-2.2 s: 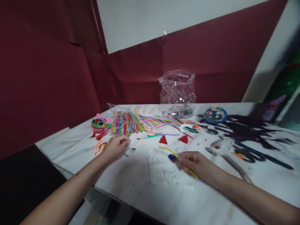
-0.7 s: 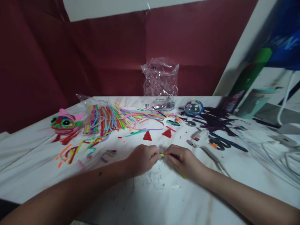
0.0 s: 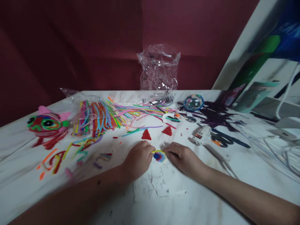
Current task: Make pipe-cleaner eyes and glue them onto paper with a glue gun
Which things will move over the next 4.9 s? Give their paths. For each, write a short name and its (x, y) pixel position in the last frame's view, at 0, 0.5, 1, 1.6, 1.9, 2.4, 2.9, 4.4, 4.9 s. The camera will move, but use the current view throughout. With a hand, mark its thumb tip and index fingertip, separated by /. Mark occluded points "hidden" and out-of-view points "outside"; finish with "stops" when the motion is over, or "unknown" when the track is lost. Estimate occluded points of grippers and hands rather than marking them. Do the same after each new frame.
left hand: (151, 153)/(156, 154) (150, 153)/(153, 157) (155, 160)/(153, 156) (159, 166)/(152, 159) (160, 166)/(151, 161) (155, 162)/(152, 159) (152, 159)/(152, 158) (147, 157)/(152, 159) (147, 154)/(152, 157)

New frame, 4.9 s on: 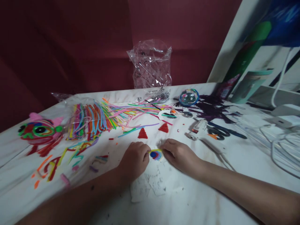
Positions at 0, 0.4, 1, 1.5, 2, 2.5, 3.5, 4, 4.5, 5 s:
right hand: (164, 150)/(159, 152) (165, 152)/(161, 156) (166, 153)/(162, 158) (167, 154)/(161, 158) (168, 153)/(161, 156) (166, 154)/(161, 156) (168, 154)/(164, 157) (168, 155)/(164, 160) (164, 161)/(165, 165) (160, 159)/(163, 161)

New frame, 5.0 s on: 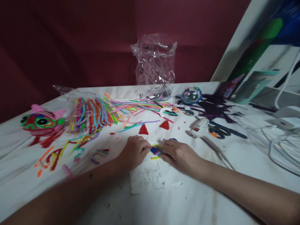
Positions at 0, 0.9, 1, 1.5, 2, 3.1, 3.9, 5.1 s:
yellow pipe cleaner: (160, 148) (160, 147) (160, 147) (163, 151) stops
left hand: (147, 148)/(151, 151) (147, 152)/(149, 154) (149, 153)/(149, 154) (152, 156)/(150, 153) (152, 156)/(151, 151) (150, 155)/(153, 149) (149, 152)/(150, 154) (147, 151)/(150, 153)
right hand: (160, 155)/(162, 156) (159, 154)/(160, 155) (159, 155)/(161, 156) (165, 154)/(157, 151) (163, 153)/(158, 147) (166, 152)/(163, 152) (169, 151)/(166, 155) (168, 153)/(164, 154)

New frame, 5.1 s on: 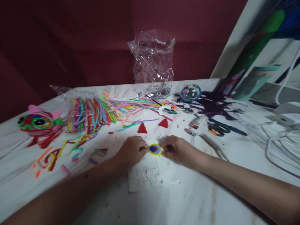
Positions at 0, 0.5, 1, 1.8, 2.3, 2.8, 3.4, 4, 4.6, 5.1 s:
yellow pipe cleaner: (163, 149) (163, 149) (161, 149) (162, 150) (164, 149) (164, 149) (166, 146) (168, 154) (167, 153) (173, 135)
left hand: (146, 150)/(149, 152) (145, 149)/(147, 153) (145, 152)/(148, 151) (145, 150)/(147, 153) (144, 150)/(147, 153) (144, 145)/(145, 148) (149, 145)/(152, 145) (153, 154)/(153, 158) (149, 155)/(144, 159) (141, 139)/(139, 147)
right hand: (166, 152)/(163, 152) (164, 152)/(162, 151) (164, 152)/(163, 151) (165, 153)/(164, 152) (167, 153)/(162, 153) (165, 147)/(161, 149) (161, 143)/(170, 153) (162, 153)/(162, 161) (161, 153)/(169, 163) (168, 132)/(177, 142)

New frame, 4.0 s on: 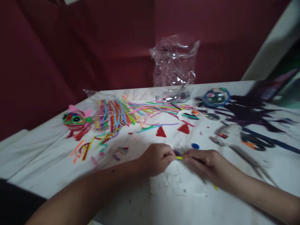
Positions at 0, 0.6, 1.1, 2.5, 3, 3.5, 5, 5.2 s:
yellow pipe cleaner: (190, 161) (189, 159) (196, 141) (177, 134) stops
white hot glue gun: (228, 135) (228, 135) (228, 135) (254, 134) hidden hidden (193, 152) (193, 152)
left hand: (174, 158)/(173, 162) (171, 158)/(166, 162) (162, 141)/(159, 149) (182, 186)/(183, 182) (193, 209)/(186, 180) stops
right hand: (184, 158)/(183, 166) (184, 158)/(193, 170) (192, 137)/(202, 148) (243, 144)/(237, 145) unknown

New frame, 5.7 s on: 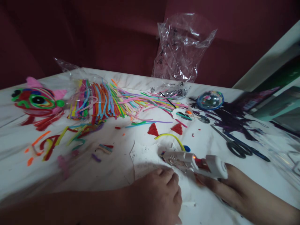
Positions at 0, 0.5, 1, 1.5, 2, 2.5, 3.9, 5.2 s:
white hot glue gun: (196, 164) (198, 164) (196, 162) (198, 158) (199, 158) (199, 156) (199, 158) hidden
right hand: (197, 175)/(195, 182) (198, 176)/(195, 184) (197, 172)/(198, 181) (197, 170)/(197, 178) (199, 170)/(198, 178) (200, 169)/(200, 178) (200, 168)/(202, 180) unknown

